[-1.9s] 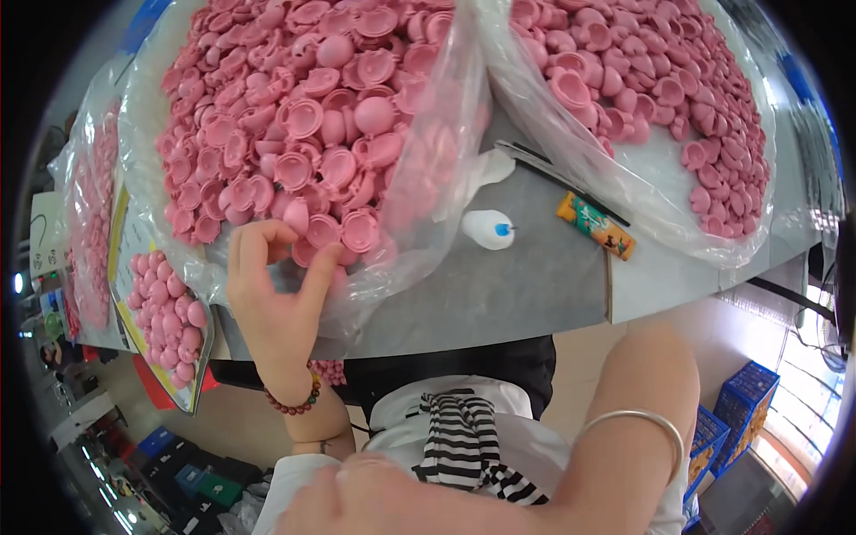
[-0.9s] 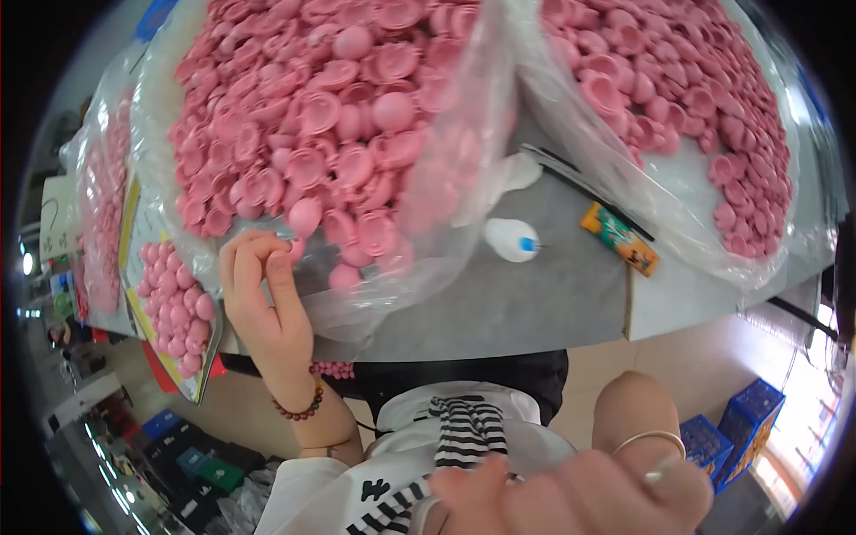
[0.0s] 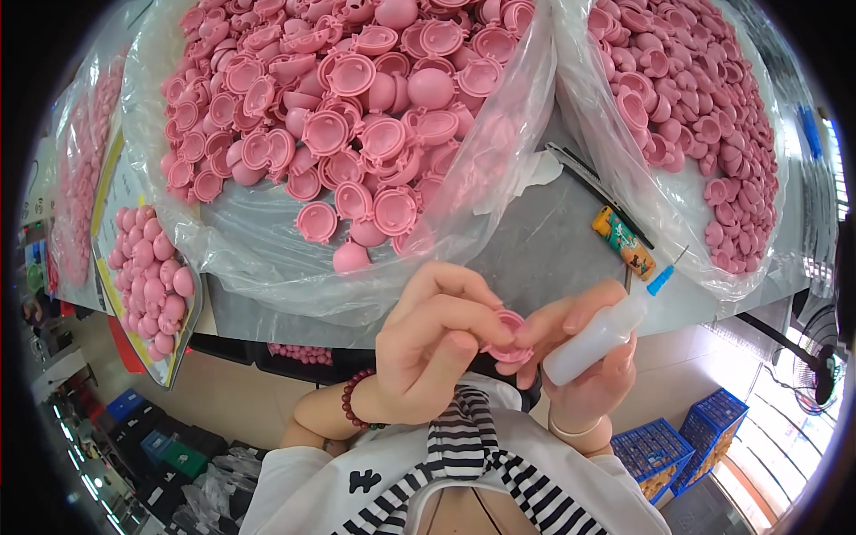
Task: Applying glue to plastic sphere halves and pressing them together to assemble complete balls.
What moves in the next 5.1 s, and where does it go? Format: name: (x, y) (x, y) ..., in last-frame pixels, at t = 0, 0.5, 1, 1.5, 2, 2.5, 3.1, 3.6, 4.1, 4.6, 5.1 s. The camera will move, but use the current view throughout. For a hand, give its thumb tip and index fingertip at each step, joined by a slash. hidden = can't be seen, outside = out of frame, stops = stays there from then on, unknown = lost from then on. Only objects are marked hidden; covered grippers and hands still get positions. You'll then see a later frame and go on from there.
white glue bottle with blue nozzle: (597, 338) (621, 316) (618, 405) (602, 407) (613, 403) (611, 399) (546, 219) stops
pink rimmed half shell: (506, 337) (501, 338) (502, 341) (501, 335) (504, 339) (493, 336) (489, 375) (505, 359) (495, 357) (487, 362) (494, 342)
pink domed half shell: hidden hidden hidden hidden hidden hidden hidden (678, 174) (551, 321) (544, 295) (551, 292)
left hand: (488, 347)/(502, 326) (487, 383)/(484, 294) (483, 383)/(491, 300) (492, 391)/(483, 296) (492, 396)/(485, 306) (494, 362)/(491, 313) (468, 386)/(496, 321) (495, 413)/(497, 316) (463, 367)/(512, 301) (480, 422)/(479, 316) (474, 388)/(479, 291)
right hand: (629, 347)/(565, 313) (638, 351)/(608, 282) (607, 484)/(613, 358) (587, 493)/(578, 362) (600, 490)/(593, 351) (605, 482)/(599, 344) (589, 238)/(626, 182) (677, 179)/(680, 170) (542, 335)/(564, 315) (571, 313)/(556, 290) (560, 314)/(565, 277)

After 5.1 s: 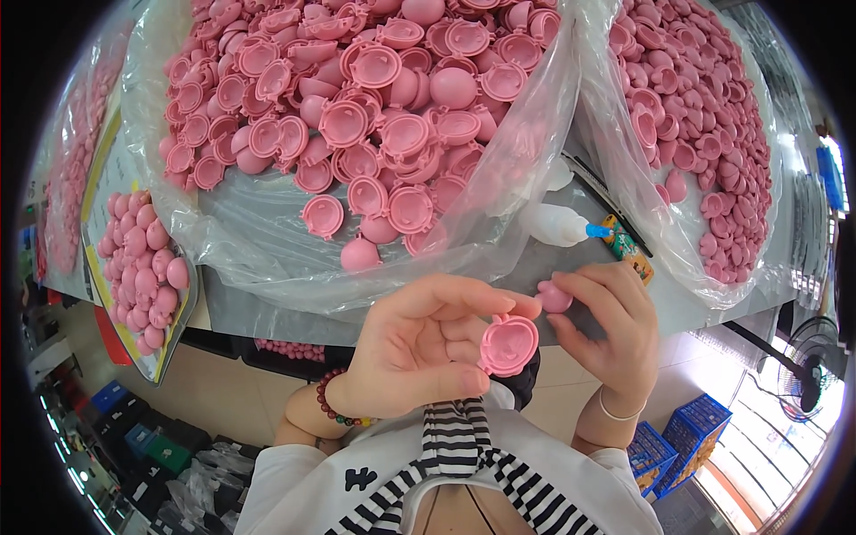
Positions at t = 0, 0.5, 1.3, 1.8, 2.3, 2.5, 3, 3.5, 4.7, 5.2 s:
white glue bottle with blue nozzle: (556, 225) (556, 225) (556, 225) (554, 224) (626, 306) (612, 314) (596, 376) (654, 368) (626, 405) (629, 282)
pink rimmed half shell: (508, 345) (519, 346) (510, 340) (481, 362) (118, 262) hidden hidden hidden hidden hidden
pink rimmed half shell: (322, 215) (322, 215) (322, 215) (322, 215) (322, 215) (322, 215) (488, 330) (510, 342) (503, 339) (492, 333)
pink domed half shell: (554, 296) (536, 348) (513, 352) (482, 370) (120, 266) hidden hidden hidden hidden hidden
left hand: (488, 390)/(491, 293) (509, 372)/(520, 316) (514, 392)/(520, 314) (439, 406)/(519, 304) (134, 255)/(112, 238) (202, 228)/(179, 208) (456, 350)/(468, 331) (485, 378)/(504, 301) (488, 376)/(501, 311) (482, 366)/(487, 310)
right hand: (560, 318)/(569, 282) (518, 355)/(546, 324) (510, 373)/(530, 363) (531, 258)/(575, 209) (619, 324)/(631, 277) (603, 336)/(616, 283) (627, 424)/(587, 329) (640, 440)/(650, 333) (600, 497)/(608, 351) (613, 304)/(649, 251)

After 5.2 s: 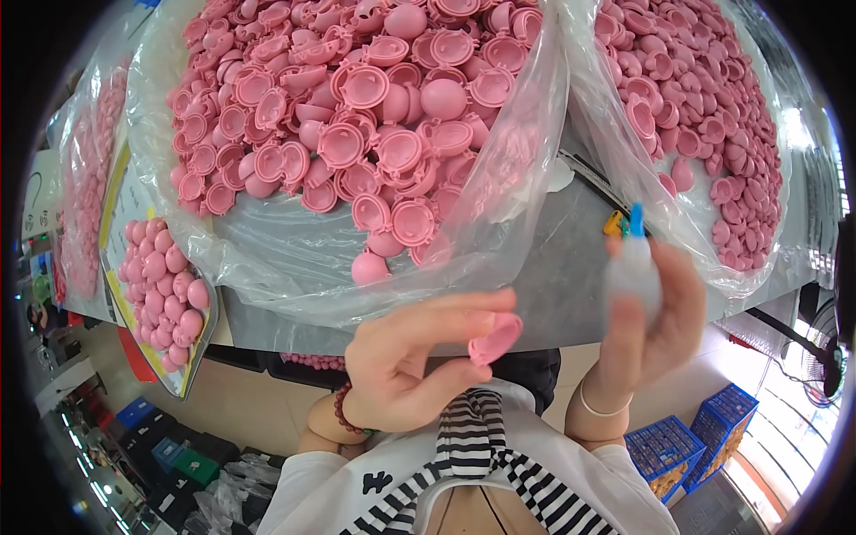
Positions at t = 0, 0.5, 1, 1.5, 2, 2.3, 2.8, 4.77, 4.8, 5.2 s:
white glue bottle with blue nozzle: (631, 281) (561, 225) (561, 225) (561, 225) (561, 225) (561, 225) (561, 225) (625, 321) (625, 321) (627, 348)
pink rimmed half shell: (495, 340) (490, 380) (490, 391) (516, 377) (526, 358) (530, 356) (511, 353) hidden hidden hidden
pink rimmed half shell: (369, 269) (369, 269) (369, 269) (369, 269) (369, 269) (369, 269) (369, 269) (353, 267) (353, 268) (473, 371)
pink domed half shell: (682, 174) (682, 174) (693, 187) (552, 302) (537, 361) (538, 356) (514, 361) hidden hidden hidden
left hand: (490, 372)/(489, 318) (463, 387)/(499, 322) (463, 400)/(512, 340) (481, 429)/(505, 325) (519, 381)/(530, 321) (517, 382)/(527, 326) (521, 390)/(522, 317) (362, 281)/(352, 250) (360, 280)/(351, 251) (454, 399)/(466, 370)
right hand: (620, 303)/(655, 246) (697, 203)/(704, 168) (692, 197)/(696, 174) (561, 322)/(559, 294) (525, 378)/(551, 345) (525, 369)/(545, 341) (522, 370)/(532, 365) (619, 346)/(631, 283) (618, 345)/(632, 282) (651, 380)/(609, 285)

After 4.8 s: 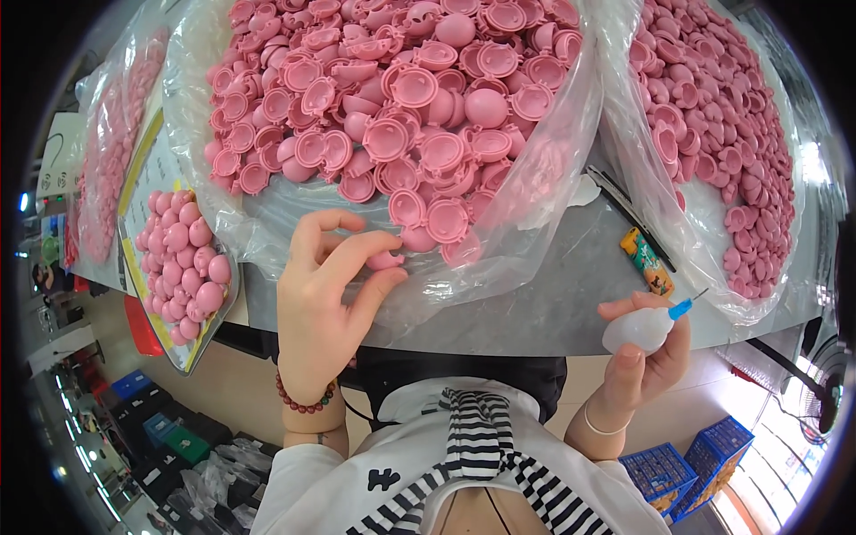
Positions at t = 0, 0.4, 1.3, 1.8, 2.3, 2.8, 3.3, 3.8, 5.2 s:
white glue bottle with blue nozzle: (639, 329) (642, 350) (637, 435) (634, 426) (634, 410) (582, 243) stops
pink rimmed half shell: (384, 259) (495, 366) (542, 351) (539, 354) (525, 346) (533, 385) (532, 379) (531, 366) (541, 358)
pink domed half shell: (679, 199) (679, 199) (679, 199) (679, 199) (679, 199) (679, 199) (679, 199) (683, 207) (558, 357)
left hand: (388, 272)/(384, 242) (474, 392)/(488, 365) (523, 399)/(530, 307) (518, 406)/(528, 320) (516, 374)/(525, 320) (496, 397)/(541, 348) (487, 404)/(540, 335) (510, 383)/(543, 318) (532, 378)/(547, 328)
right hand: (630, 354)/(645, 297) (659, 387)/(625, 298) (607, 521)/(618, 389) (611, 514)/(627, 378) (613, 501)/(630, 360) (580, 265)/(608, 224) (688, 226)/(690, 196) (690, 219)/(690, 193) (540, 367)/(566, 332)

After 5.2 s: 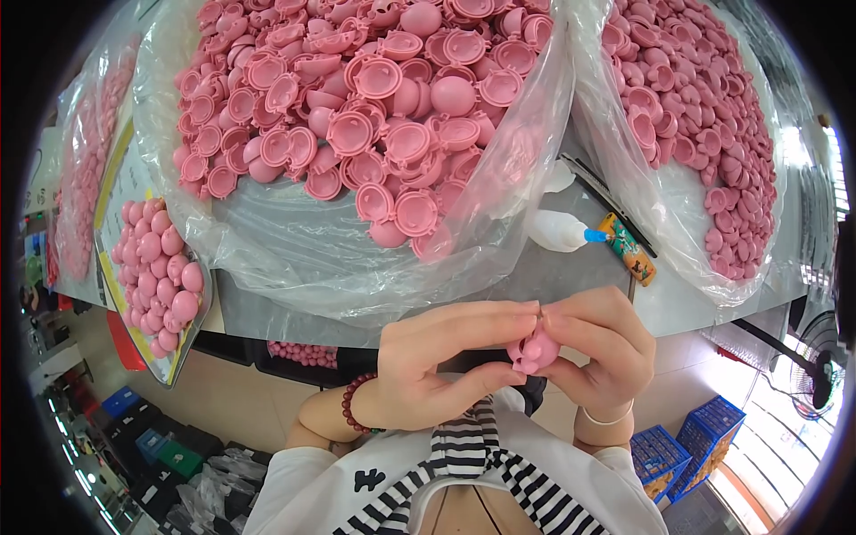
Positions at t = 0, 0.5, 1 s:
pink domed half shell: (539, 349) (540, 350) (520, 356)
left hand: (514, 371)/(527, 319) (518, 376)/(528, 324) (521, 396)/(528, 317)
right hand: (522, 359)/(546, 322) (518, 361)/(549, 324) (518, 367)/(539, 363)

